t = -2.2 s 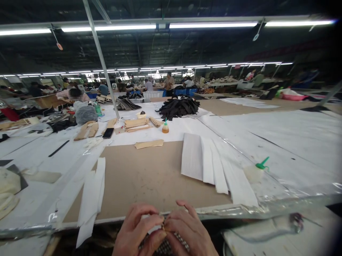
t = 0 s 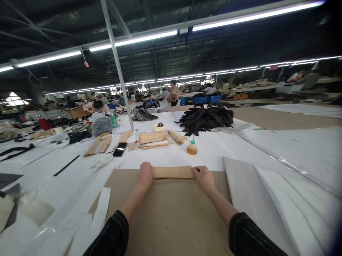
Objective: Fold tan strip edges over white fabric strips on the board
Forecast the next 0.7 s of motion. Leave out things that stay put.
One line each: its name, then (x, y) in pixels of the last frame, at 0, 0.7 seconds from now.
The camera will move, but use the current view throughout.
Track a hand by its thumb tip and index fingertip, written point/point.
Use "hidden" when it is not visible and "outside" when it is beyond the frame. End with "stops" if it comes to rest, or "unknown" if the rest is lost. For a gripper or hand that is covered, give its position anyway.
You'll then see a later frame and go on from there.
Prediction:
left hand: (155, 168)/(152, 164) (162, 171)/(160, 166)
right hand: (192, 170)/(194, 169) (184, 169)/(186, 166)

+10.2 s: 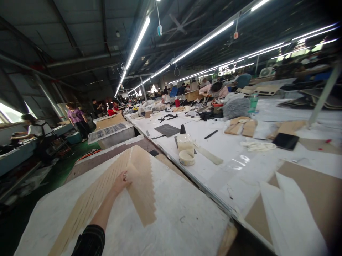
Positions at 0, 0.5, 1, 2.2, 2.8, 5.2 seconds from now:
bunch of tan strips: (137, 174) (139, 184) hidden hidden outside hidden
left hand: (130, 174)/(130, 172) (135, 180)/(134, 172) unknown

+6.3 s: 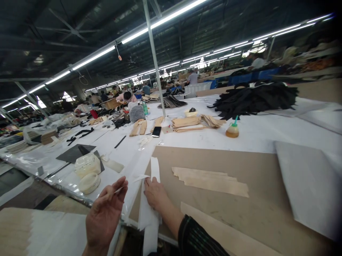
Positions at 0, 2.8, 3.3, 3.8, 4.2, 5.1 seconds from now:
white fabric strip: (134, 181) hidden hidden outside (228, 242) (225, 241)

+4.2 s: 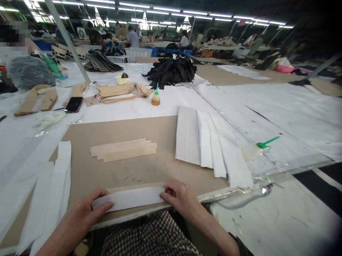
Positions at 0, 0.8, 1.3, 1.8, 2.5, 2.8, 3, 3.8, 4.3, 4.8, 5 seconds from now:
left hand: (112, 199)/(107, 202) (111, 198)/(108, 199) (99, 199)/(98, 193) (98, 202)/(97, 193) (99, 202)/(97, 196) (99, 201)/(97, 195) (98, 200)/(97, 194) (91, 218)/(112, 202) (92, 218)/(113, 203) (94, 215)/(112, 203) (123, 208)/(130, 203)

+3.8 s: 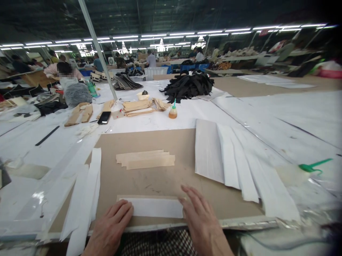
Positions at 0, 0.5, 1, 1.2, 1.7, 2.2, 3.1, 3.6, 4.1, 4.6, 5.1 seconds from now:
left hand: (116, 221)/(134, 209) (116, 220)/(134, 210) (118, 218)/(133, 209) (144, 215)/(151, 212) (174, 219)/(178, 217) (169, 207)/(174, 209) (158, 214)/(162, 209) (144, 212)/(149, 206) (142, 215)/(149, 210) (140, 215)/(148, 210) (149, 221)/(159, 217)
right hand: (182, 216)/(171, 203) (145, 239)/(159, 203) (194, 230)/(195, 211) (203, 219)/(194, 211) (196, 219)/(185, 208) (196, 220)/(184, 208) (182, 202)/(184, 211) (182, 204)/(185, 214) (184, 208)/(183, 214) stops

